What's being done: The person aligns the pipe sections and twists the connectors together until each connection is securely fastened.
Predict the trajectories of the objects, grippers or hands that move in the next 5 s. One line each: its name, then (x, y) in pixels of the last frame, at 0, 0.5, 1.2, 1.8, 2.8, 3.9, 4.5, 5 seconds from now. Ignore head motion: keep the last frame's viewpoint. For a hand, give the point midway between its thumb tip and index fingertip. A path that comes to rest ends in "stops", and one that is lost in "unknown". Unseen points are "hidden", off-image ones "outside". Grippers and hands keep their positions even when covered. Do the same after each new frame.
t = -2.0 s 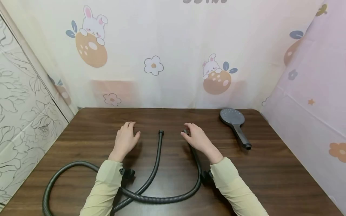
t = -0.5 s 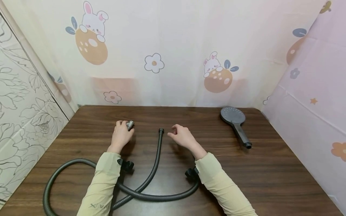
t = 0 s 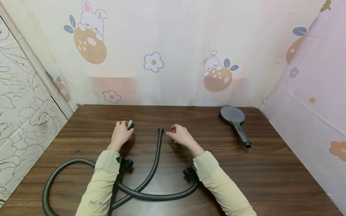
small silver metal pipe fitting: (129, 124) (129, 124) (130, 124) (130, 123) (130, 125) (135, 125) (139, 128) (143, 125)
dark gray flexible shower hose: (150, 176) (150, 176) (150, 176) (150, 176) (152, 176) (156, 177) stops
left hand: (134, 125) (134, 124) (134, 123) (134, 123) (134, 125) (141, 125) (144, 126) (148, 122)
right hand: (174, 131) (170, 131) (166, 130) (165, 130) (164, 133) (165, 135) (162, 133) (162, 132)

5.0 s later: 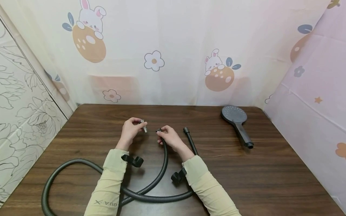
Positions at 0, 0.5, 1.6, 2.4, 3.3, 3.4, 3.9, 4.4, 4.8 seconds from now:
small silver metal pipe fitting: (143, 125) (145, 123) (147, 118) stops
left hand: (148, 122) (149, 119) (151, 114) (152, 113) stops
right hand: (163, 132) (161, 128) (160, 123) (160, 122) stops

